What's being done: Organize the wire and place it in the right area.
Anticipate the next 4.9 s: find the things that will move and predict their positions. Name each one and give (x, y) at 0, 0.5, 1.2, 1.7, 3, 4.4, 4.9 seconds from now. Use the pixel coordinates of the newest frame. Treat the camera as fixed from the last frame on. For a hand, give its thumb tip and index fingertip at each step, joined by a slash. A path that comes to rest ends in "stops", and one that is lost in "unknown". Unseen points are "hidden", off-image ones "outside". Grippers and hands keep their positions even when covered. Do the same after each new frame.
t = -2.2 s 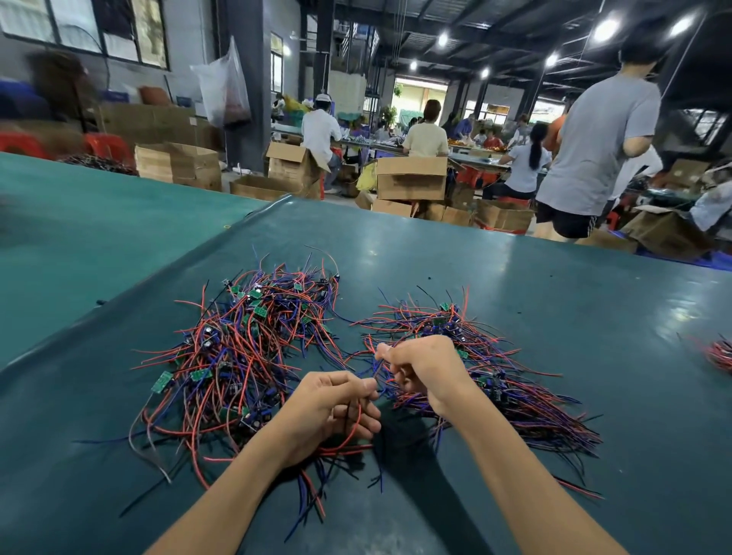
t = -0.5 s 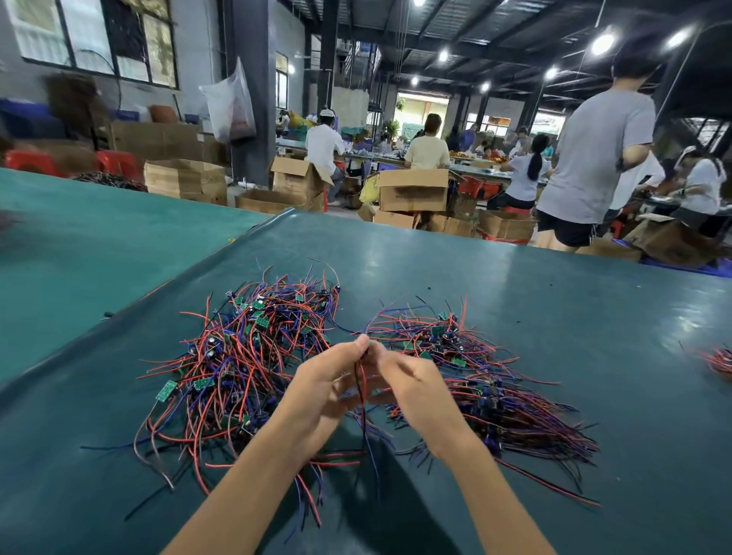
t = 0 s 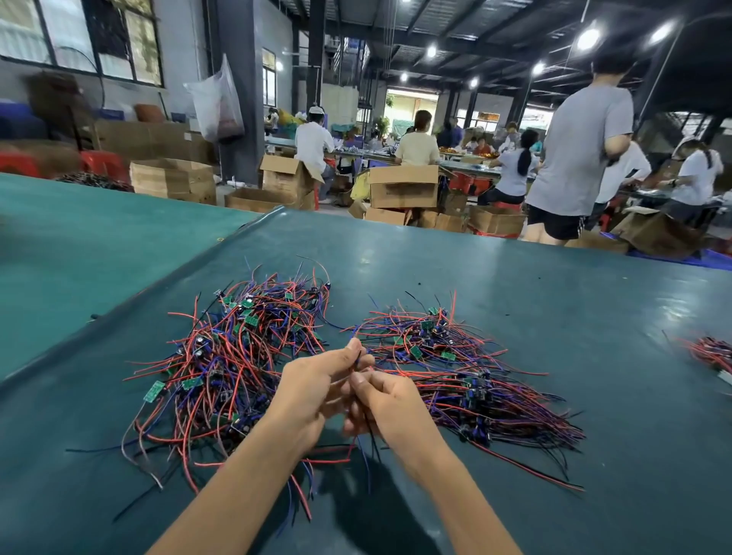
small circuit board with red, black and blue wires: (359, 368) (334, 343) (402, 370) (465, 374) hidden hidden hidden
small green circuit board with red, black and blue wires: hidden hidden hidden hidden hidden (332, 352) (385, 376)
left hand: (363, 346)/(371, 359) (336, 305)/(339, 314) (411, 359)/(411, 370) (413, 381)/(407, 393) (234, 357)/(232, 352) (333, 315)/(335, 327) (400, 326)/(409, 332)
right hand: (353, 376)/(345, 395) (351, 398)/(339, 420) (402, 359)/(389, 366) (478, 365)/(477, 374) (424, 425)/(417, 401) (423, 401)/(426, 386) (375, 385)/(381, 370)

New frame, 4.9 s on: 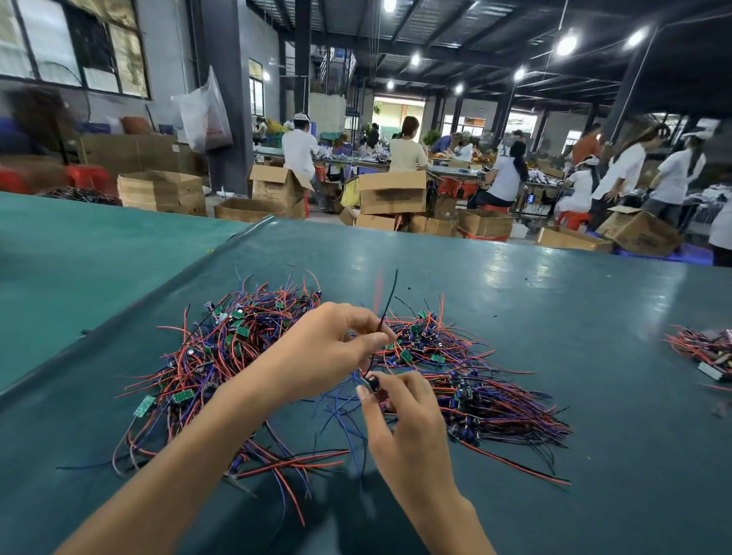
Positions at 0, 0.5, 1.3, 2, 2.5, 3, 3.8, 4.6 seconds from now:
small green circuit board with red, black and blue wires: (373, 381) (386, 378) (371, 385) (366, 402) (357, 418) (354, 425) (376, 372) (366, 343)
left hand: (385, 332)/(394, 337) (387, 361)/(399, 380) (375, 375)/(370, 383) (377, 374)/(382, 389) (359, 358)/(350, 369) (348, 328)/(346, 338) (381, 369)/(387, 380) (369, 347)/(375, 349)
right hand: (364, 390)/(370, 375) (374, 387)/(368, 386) (371, 385)/(357, 406) (366, 388)/(350, 399) (358, 417)/(352, 438) (353, 420)/(346, 438) (389, 360)/(379, 358) (358, 373)/(348, 388)

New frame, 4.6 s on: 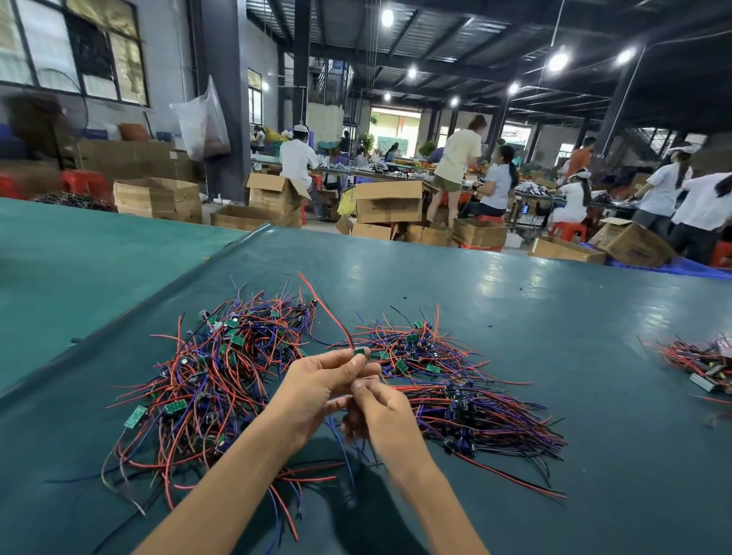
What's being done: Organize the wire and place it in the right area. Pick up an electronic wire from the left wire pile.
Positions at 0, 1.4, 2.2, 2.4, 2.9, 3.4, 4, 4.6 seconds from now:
small green circuit board with red, black and blue wires: (361, 354) (311, 352) (455, 373) (457, 383) (466, 394) (473, 394) stops
left hand: (365, 358)/(371, 360) (317, 350)/(318, 353) (385, 391)/(383, 401) (381, 383)/(379, 393) (385, 393)/(377, 398) (334, 337)/(329, 337) (249, 381)/(226, 367) (270, 442)/(298, 428)
right hand: (353, 384)/(343, 399) (354, 419)/(367, 477) (466, 361)/(461, 365) (493, 370)/(496, 371) (511, 403)/(515, 404) (541, 409)/(546, 411) (408, 441)/(404, 434) (412, 445)/(406, 435)

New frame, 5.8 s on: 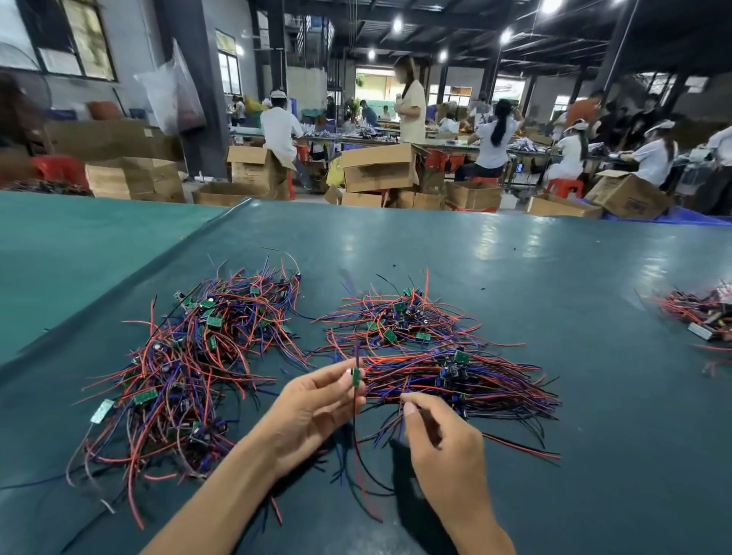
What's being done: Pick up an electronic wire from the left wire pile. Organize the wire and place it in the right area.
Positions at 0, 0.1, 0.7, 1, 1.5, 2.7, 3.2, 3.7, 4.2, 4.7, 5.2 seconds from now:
small green circuit board with red, black and blue wires: (356, 377) (358, 382) (366, 396) (374, 400) (372, 392) (321, 358) (288, 340) (289, 329) (290, 328) (336, 370) (433, 360)
left hand: (353, 380)/(364, 365) (357, 384)/(368, 368) (373, 415)/(372, 385) (380, 408)/(378, 404) (375, 409)/(370, 402) (320, 352)/(326, 357) (291, 330)/(299, 334) (282, 333)/(297, 320) (285, 330)/(297, 312) (333, 365)/(347, 356) (356, 387)/(356, 392)
right hand: (408, 409)/(399, 397) (418, 401)/(409, 393) (369, 372)/(363, 391) (370, 371)/(388, 404) (397, 316)/(401, 335) (327, 389)/(321, 415) (324, 416)/(319, 451) (361, 400)/(363, 452) (366, 409)/(359, 438) (382, 387)/(371, 379) (441, 341)/(425, 352)

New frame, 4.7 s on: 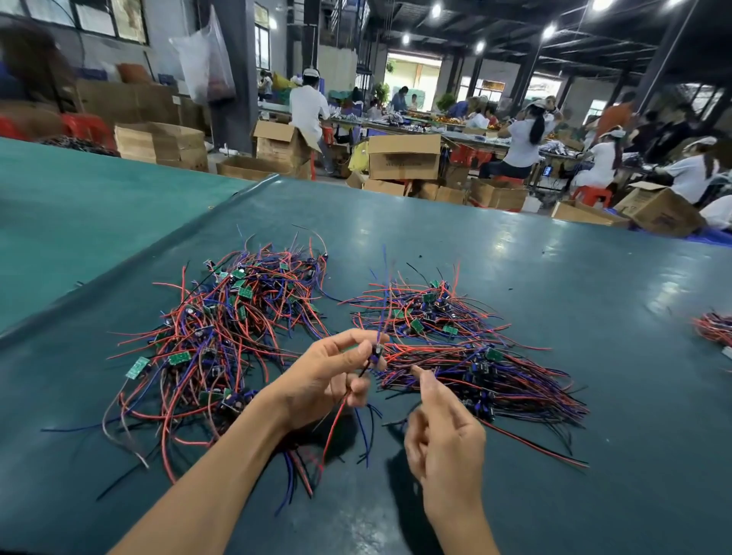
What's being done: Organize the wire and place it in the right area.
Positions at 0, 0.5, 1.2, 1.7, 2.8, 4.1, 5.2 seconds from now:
small green circuit board with red, black and blue wires: (375, 355) (473, 356) hidden hidden hidden hidden hidden
small circuit board with red and purple wires: hidden hidden hidden hidden (271, 260) (361, 347) (426, 290)
left hand: (375, 349)/(385, 342) (391, 374)/(390, 379) (385, 340)/(375, 325) (229, 330)/(202, 332) (279, 265)/(287, 239) (358, 342)/(394, 348) (362, 339)/(366, 351)
right hand: (422, 377)/(408, 368) (483, 338)/(464, 347) (547, 373)/(556, 379) (466, 428)/(449, 408) (472, 421)/(457, 406) (463, 407)/(454, 387) (417, 282)/(421, 284)

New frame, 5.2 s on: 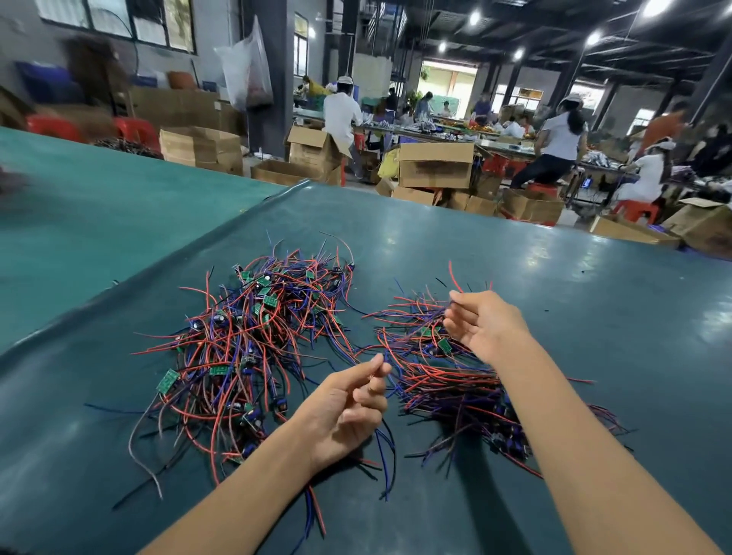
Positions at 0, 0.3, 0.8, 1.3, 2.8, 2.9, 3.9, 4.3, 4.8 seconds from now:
small circuit board with red and purple wires: (455, 309) (464, 324) hidden hidden hidden hidden hidden hidden hidden
small circuit board with black and purple wires: hidden hidden hidden (273, 292) (395, 366) (405, 357) hidden hidden hidden
left hand: (386, 359)/(390, 373) (390, 361)/(394, 372) (265, 308)/(258, 307) (276, 286)/(275, 285) (384, 368)/(392, 368) (380, 353)/(392, 366) (368, 351)/(381, 362) (296, 339)/(283, 328) (281, 329)/(277, 338)
right hand: (446, 300)/(450, 303) (466, 322)/(470, 319) (368, 385)/(364, 384) (370, 385)/(364, 386) (406, 361)/(401, 354) (416, 349)/(410, 348) (436, 332)/(439, 319) (359, 391)/(351, 381) (364, 384)/(354, 371)

